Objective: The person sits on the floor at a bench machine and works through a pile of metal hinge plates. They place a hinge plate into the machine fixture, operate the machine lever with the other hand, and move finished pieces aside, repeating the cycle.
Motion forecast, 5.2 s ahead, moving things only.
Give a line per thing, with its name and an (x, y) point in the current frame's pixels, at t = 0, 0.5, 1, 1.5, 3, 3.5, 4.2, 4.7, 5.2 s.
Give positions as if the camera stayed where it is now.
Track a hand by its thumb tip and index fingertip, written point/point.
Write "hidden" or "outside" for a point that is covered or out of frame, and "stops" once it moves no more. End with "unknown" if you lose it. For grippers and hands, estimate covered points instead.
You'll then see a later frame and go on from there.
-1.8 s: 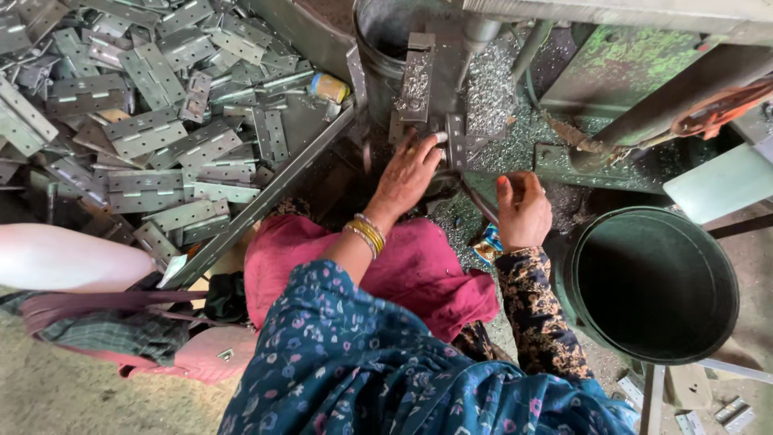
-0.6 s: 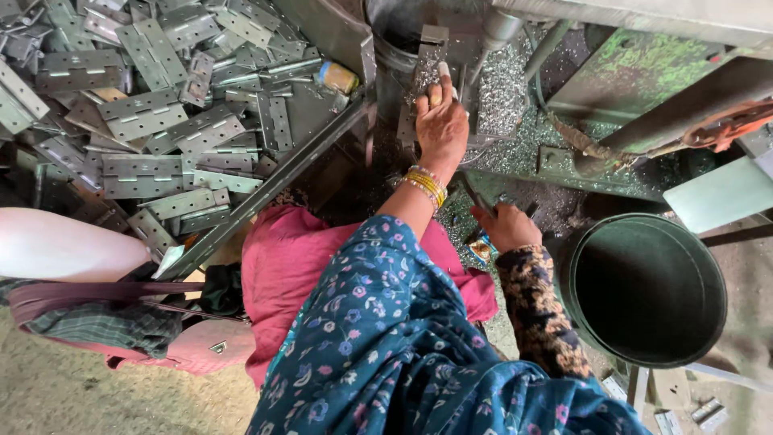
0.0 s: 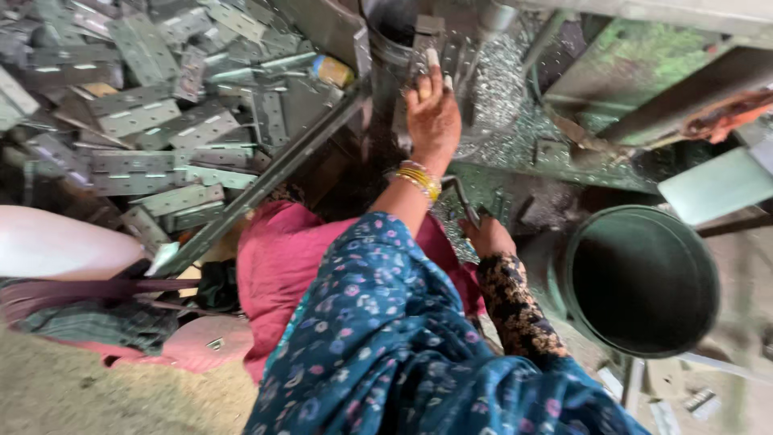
bent metal machine lever: (465, 203) (457, 198) (458, 198) (473, 211) (448, 223) (449, 213) (442, 228) (439, 224) (438, 218)
steel hinge plate: (453, 63) (438, 58) (425, 73) (425, 73) (425, 73) (425, 73) hidden hidden hidden
steel hinge plate: (268, 117) (268, 117) (268, 117) (280, 114) (436, 118) (434, 93) (433, 82) (427, 144) (418, 125)
left hand: (454, 94)/(447, 84) (438, 98)/(433, 84) (400, 110)/(392, 92) (270, 132)/(247, 125) (432, 140)/(425, 124) (427, 126)/(423, 115) (430, 106)/(427, 86) (425, 150)/(428, 128) (418, 154)/(403, 137)
right hand: (460, 218)/(477, 226) (456, 219)/(474, 225) (470, 222)/(487, 218) (498, 199)/(507, 202) (444, 237)/(458, 245) (447, 237)/(464, 243) (434, 249)/(453, 251) (459, 207)/(470, 207) (453, 210)/(467, 211)

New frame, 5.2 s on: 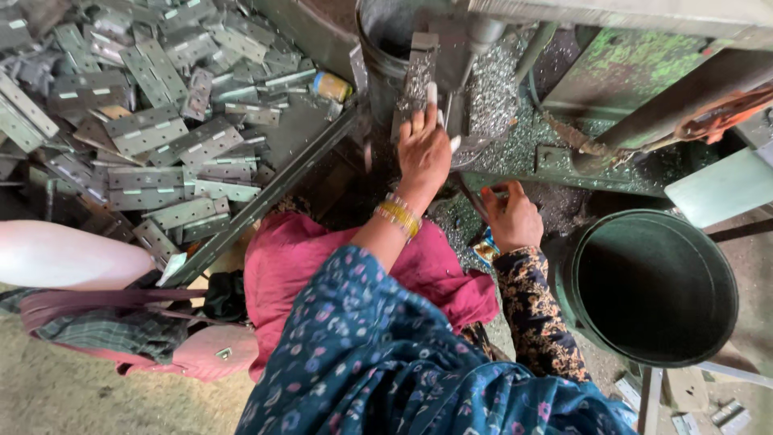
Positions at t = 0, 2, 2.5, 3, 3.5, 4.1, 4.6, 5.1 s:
steel hinge plate: (453, 112) (454, 60) (454, 60) (454, 60) (454, 60) hidden hidden hidden
steel hinge plate: hidden hidden (249, 125) (448, 116) (456, 102) (453, 84) (454, 73) (456, 66)
left hand: (451, 142)/(437, 127) (228, 132)/(207, 113) (258, 131)/(260, 130) (455, 135)/(439, 119) (457, 125)/(442, 108) (448, 123)/(444, 112) (451, 102)/(444, 86) (454, 91)/(450, 75)
right hand: (488, 193)/(501, 195) (509, 182)/(520, 183) (492, 191)/(501, 191) (469, 204)/(488, 195) (466, 223)/(482, 224) (480, 207)/(491, 222) (481, 214)/(492, 218) (471, 217)/(484, 227)

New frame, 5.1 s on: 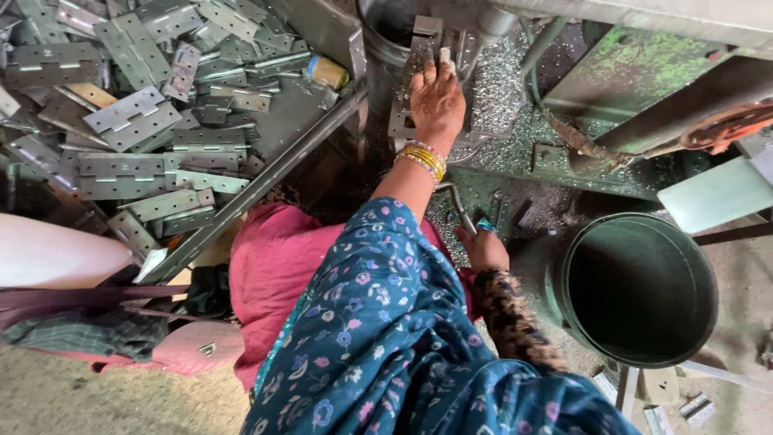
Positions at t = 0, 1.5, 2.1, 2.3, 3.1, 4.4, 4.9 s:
bent metal machine lever: (460, 208) (460, 203) (457, 192) (457, 199) (459, 197) (468, 195) (468, 195)
steel hinge plate: (457, 57) (451, 101) (453, 94) (452, 88) (451, 63) (449, 48) (449, 48)
steel hinge plate: (133, 120) (133, 120) (133, 120) (133, 120) (133, 120) (150, 109) (176, 100)
left hand: (453, 84)/(450, 66) (448, 123)/(436, 119) (442, 124)/(436, 118) (442, 121)/(437, 116) (446, 95)/(440, 88) (165, 116)/(124, 90) (192, 123)/(164, 99)
right hand: (464, 214)/(476, 224) (458, 212)/(475, 221) (462, 208)/(469, 225) (460, 206)/(471, 220) (457, 213)/(470, 224) (509, 177)/(515, 182) (495, 177)/(503, 184)

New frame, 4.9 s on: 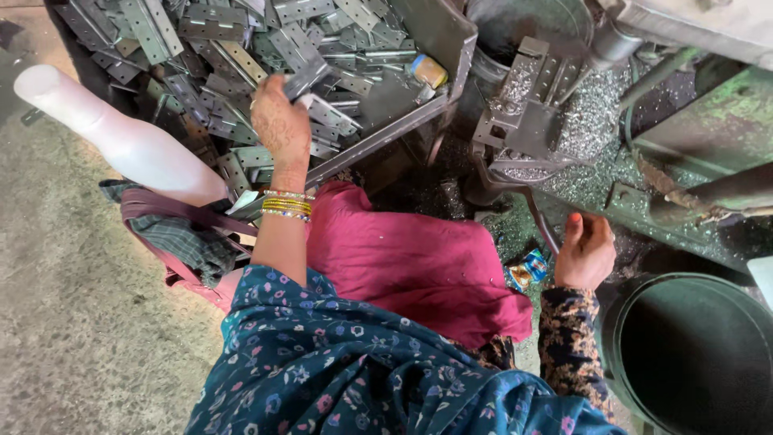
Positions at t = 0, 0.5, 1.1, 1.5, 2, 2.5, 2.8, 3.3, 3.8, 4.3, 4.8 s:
bent metal machine lever: (539, 221) (539, 221) (522, 227) (524, 224) (532, 224) (533, 213) (522, 225) (538, 216) (531, 201) (530, 208) (523, 228)
steel hinge plate: (304, 79) (539, 128) (543, 116) (551, 96) (555, 92) (558, 78) (559, 74) (559, 113) (547, 115) (548, 95) (553, 87)
left hand: (301, 102)/(285, 77) (537, 159)/(541, 134) (536, 140)/(529, 115) (540, 130)/(538, 110) (538, 121)/(537, 104) (542, 111)/(542, 90) (545, 106)/(545, 86) (562, 130)/(563, 121) (538, 149)/(525, 134) (540, 128)/(531, 118) (537, 118)/(530, 112)
right hand: (573, 212)/(578, 222) (558, 217)/(566, 225) (516, 242)/(527, 251) (514, 244)/(527, 257) (522, 237)/(540, 252) (523, 240)/(539, 249) (516, 243)/(533, 251) (569, 202)/(578, 208) (543, 212)/(549, 229) (525, 235)/(538, 249) (519, 240)/(535, 255)

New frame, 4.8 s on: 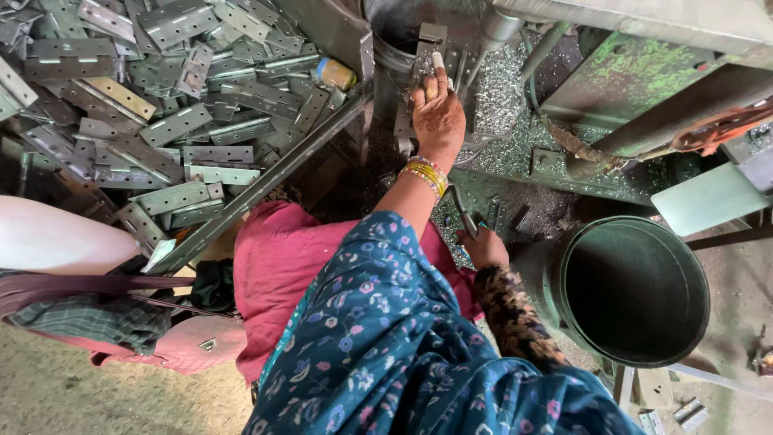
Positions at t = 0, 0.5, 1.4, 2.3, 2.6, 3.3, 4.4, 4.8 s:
bent metal machine lever: (463, 210) (464, 207) (470, 202) (474, 194) (462, 210) (465, 210) (467, 202) (469, 200)
steel hinge plate: hidden hidden (263, 86) (456, 106) (454, 101) (457, 81) (459, 64) (457, 80)
left hand: (451, 104)/(444, 99) (452, 90)/(447, 84) (276, 93)/(279, 89) (456, 122)/(446, 112) (453, 126)/(442, 106) (454, 106)/(448, 96) (454, 87)/(448, 75) (448, 103)/(441, 90)
right hand: (461, 223)/(479, 232) (461, 222)/(481, 227) (469, 223)/(488, 228) (467, 212)/(490, 217) (460, 229)/(477, 235) (463, 225)/(482, 232) (466, 226)/(484, 233) (469, 222)/(488, 228)

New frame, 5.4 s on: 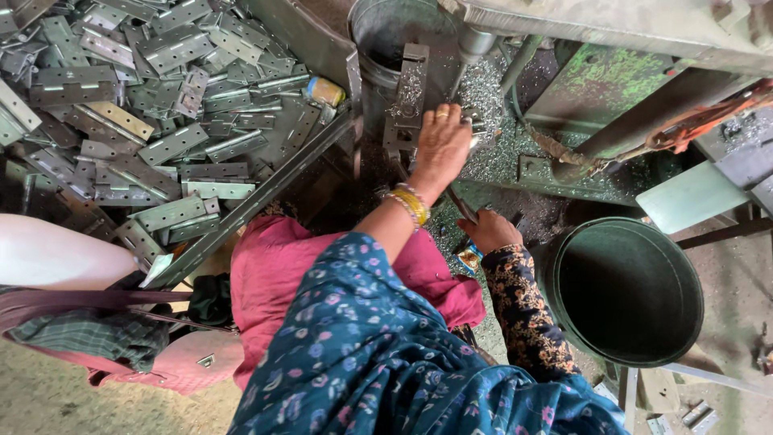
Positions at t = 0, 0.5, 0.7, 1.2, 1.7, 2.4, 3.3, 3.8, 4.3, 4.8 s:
bent metal machine lever: (459, 204) (458, 204) (457, 205) (459, 205) (457, 215) (455, 217) (461, 211) (484, 224) stops
steel hinge plate: (469, 124) (460, 119) (442, 136) (442, 129) (439, 112) (444, 83) stops
steel hinge plate: (300, 129) (300, 129) (300, 129) (300, 129) (300, 129) (300, 129) (300, 118) (298, 121) (381, 202) (423, 193)
left hand: (463, 138)/(460, 124) (437, 131)/(440, 119) (447, 153)/(449, 140) (442, 152)/(435, 137) (440, 134)/(434, 127) (442, 111)/(436, 103) (305, 125)/(289, 106) (309, 134)/(295, 124) (394, 172)/(399, 163) (410, 172)/(413, 167)
right hand: (458, 221)/(478, 225) (454, 220)/(474, 225) (453, 222)/(474, 227) (454, 220)/(476, 225) (452, 234)/(471, 234) (453, 236)/(468, 240) (461, 233)/(479, 236) (412, 194)/(422, 168) (399, 222)/(400, 188) (438, 197)/(427, 187)

